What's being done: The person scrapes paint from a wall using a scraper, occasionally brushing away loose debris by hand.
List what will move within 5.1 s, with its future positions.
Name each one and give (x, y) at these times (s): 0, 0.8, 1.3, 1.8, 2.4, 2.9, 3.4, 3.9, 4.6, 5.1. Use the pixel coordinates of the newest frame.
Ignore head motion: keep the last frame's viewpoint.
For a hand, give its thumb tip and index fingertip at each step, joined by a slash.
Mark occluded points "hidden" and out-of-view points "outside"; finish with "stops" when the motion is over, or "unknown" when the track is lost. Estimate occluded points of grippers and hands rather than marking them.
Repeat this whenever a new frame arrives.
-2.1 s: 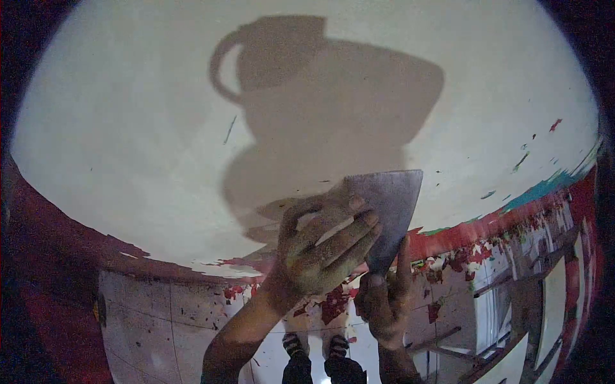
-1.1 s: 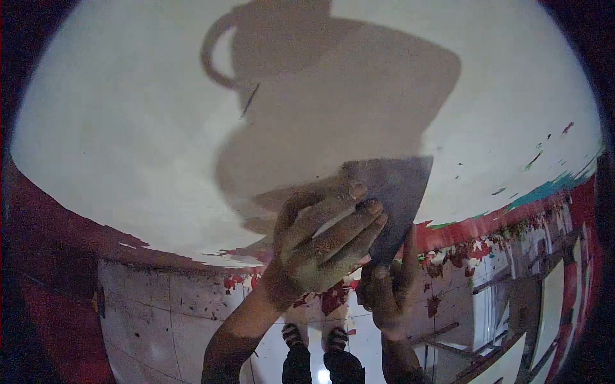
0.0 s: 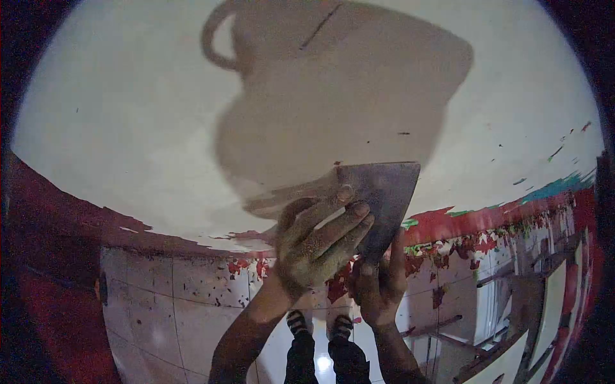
metal paint scraper: (384, 209) (384, 206) (383, 205) (381, 210) (380, 212) (380, 210) (381, 208) (394, 223) (432, 331) (455, 348)
left hand: (351, 240)/(367, 226) (347, 237)/(364, 220) (346, 237)/(362, 222) (350, 232)/(364, 222) (350, 238)/(363, 226) (349, 236)/(363, 224) (342, 235)/(360, 221) (345, 248)/(363, 227) (359, 172)/(358, 108) (386, 275)/(410, 255)
right hand: (368, 263)/(401, 228) (362, 264)/(391, 227) (360, 266)/(386, 230) (362, 268)/(387, 233) (359, 272)/(384, 238) (361, 268)/(398, 233) (356, 268)/(378, 234) (373, 275)/(403, 241) (424, 354)/(429, 343) (436, 375)/(461, 355)

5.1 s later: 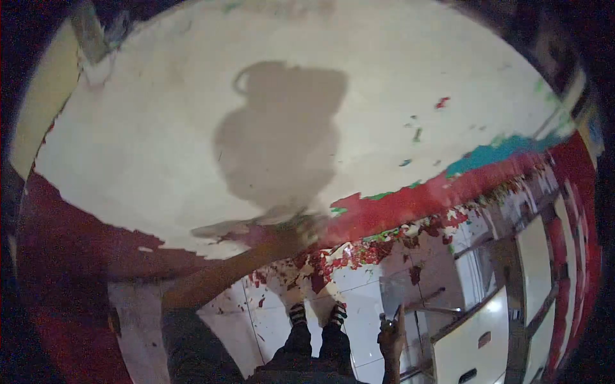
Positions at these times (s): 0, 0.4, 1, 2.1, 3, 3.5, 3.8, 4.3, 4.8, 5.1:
metal paint scraper: (394, 300) (395, 307) (430, 202) (423, 167) (428, 165) (429, 165) (430, 162) (427, 160) (426, 161) (424, 167)
left hand: (309, 243)/(322, 228) (332, 199)/(351, 181) (402, 212)/(390, 212) (416, 177)/(423, 166) (420, 180)/(427, 168) (420, 182)/(426, 167) (420, 178)/(427, 163) (418, 176)/(426, 163) (418, 178)/(425, 165) (415, 183)/(421, 172)
right hand: (383, 323)/(403, 306) (384, 334)/(409, 312) (437, 235)/(436, 213) (424, 194)/(423, 179) (429, 190)/(430, 176) (431, 194)/(435, 175) (433, 192)/(436, 176) (430, 188)/(433, 173) (428, 192)/(432, 176) (424, 199)/(429, 183)

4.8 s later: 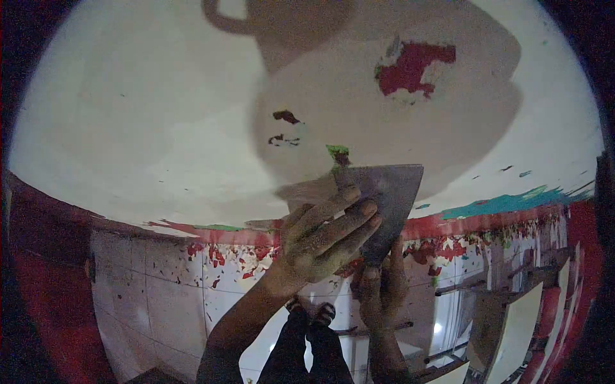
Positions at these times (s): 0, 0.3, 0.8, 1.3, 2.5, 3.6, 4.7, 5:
metal paint scraper: (388, 209) (382, 218) (369, 219) (370, 218) (360, 217) (370, 216) (381, 217) (392, 212)
left hand: (355, 240)/(373, 223) (349, 245)/(365, 231) (332, 240)/(354, 225) (335, 243)/(353, 230) (317, 236)/(340, 232) (335, 232)/(353, 225) (351, 238)/(371, 225) (362, 252)/(371, 223)
right hand: (369, 267)/(398, 233) (358, 276)/(389, 244) (346, 266)/(362, 234) (342, 267)/(359, 242) (332, 266)/(354, 239) (336, 267)/(365, 240) (365, 267)/(379, 238) (369, 266)/(388, 232)

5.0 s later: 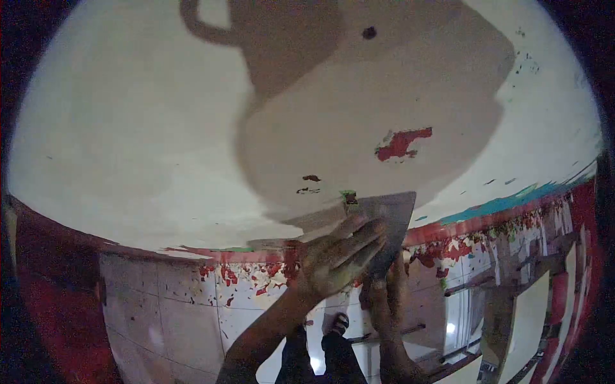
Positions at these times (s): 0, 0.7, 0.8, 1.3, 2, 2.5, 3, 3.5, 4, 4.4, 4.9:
metal paint scraper: (392, 229) (398, 225) (397, 216) (398, 220) (391, 215) (370, 234) (366, 232) (363, 236) (367, 236) (369, 224) (371, 223)
left hand: (369, 265)/(375, 241) (370, 247)/(390, 232) (368, 246)/(390, 230) (370, 253)/(386, 233) (371, 256)/(389, 240) (347, 267)/(354, 252) (341, 261)/(350, 243) (337, 264)/(345, 247) (338, 264)/(354, 242) (336, 257)/(350, 240) (339, 257)/(354, 239)
right hand: (375, 276)/(390, 246) (384, 276)/(403, 241) (380, 274)/(406, 235) (386, 276)/(398, 246) (375, 273)/(406, 233) (368, 283)/(379, 254) (359, 281)/(371, 252) (349, 281)/(367, 253) (351, 284)/(368, 254) (352, 284)/(374, 247) (356, 286)/(389, 250)

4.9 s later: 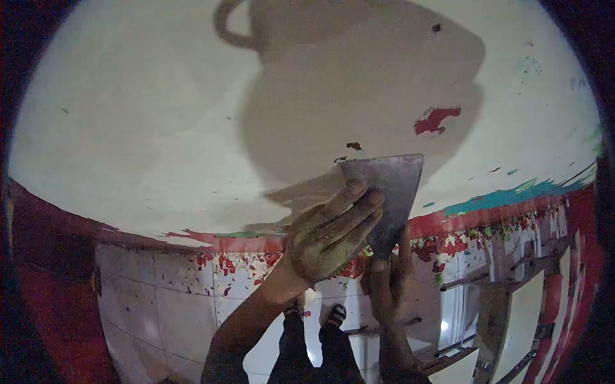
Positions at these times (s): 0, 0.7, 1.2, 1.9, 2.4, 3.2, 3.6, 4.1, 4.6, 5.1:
metal paint scraper: (389, 201) (396, 196) (399, 193) (429, 191) (430, 189) (436, 197) (437, 192) (442, 196) (449, 190) (449, 193)
left hand: (361, 231)/(377, 212) (360, 231)/(377, 207) (359, 222)/(381, 203) (401, 213)/(422, 198) (403, 207)/(424, 192) (413, 211)/(434, 194) (408, 207)/(434, 192) (419, 209)/(437, 194) stops
right hand: (373, 264)/(403, 229) (377, 258)/(399, 225) (367, 261)/(394, 227) (407, 251)/(426, 219) (402, 260)/(427, 224) (413, 256)/(424, 224) (407, 256)/(429, 224) (419, 261)/(436, 226) (436, 255)/(446, 220) (433, 253)/(449, 216)

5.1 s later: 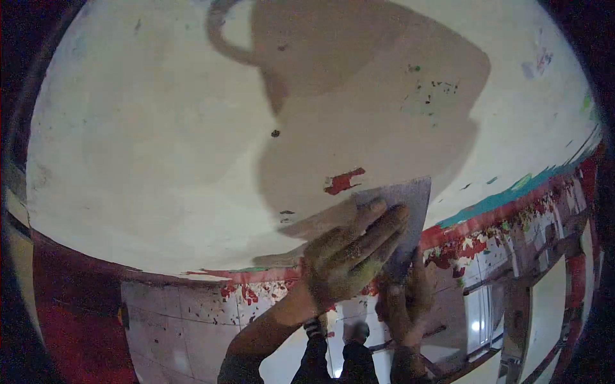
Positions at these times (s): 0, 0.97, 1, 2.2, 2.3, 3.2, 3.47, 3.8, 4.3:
metal paint scraper: (408, 225) (387, 222) (387, 224) (391, 226) (396, 230) (368, 233) (366, 233) (363, 233) (352, 236)
left hand: (377, 248)/(393, 228) (351, 216)/(343, 188) (351, 216)/(343, 190) (346, 217)/(335, 194) (349, 225)/(345, 204) (329, 261)/(347, 255) (330, 264)/(348, 251) (327, 261)/(345, 251) (319, 259)/(336, 253)
right hand: (395, 283)/(417, 243) (381, 279)/(403, 240) (379, 280)/(400, 240) (387, 268)/(389, 248) (390, 271)/(390, 252) (354, 278)/(349, 268) (351, 278)/(345, 267) (343, 279)/(339, 264) (335, 280)/(325, 278)

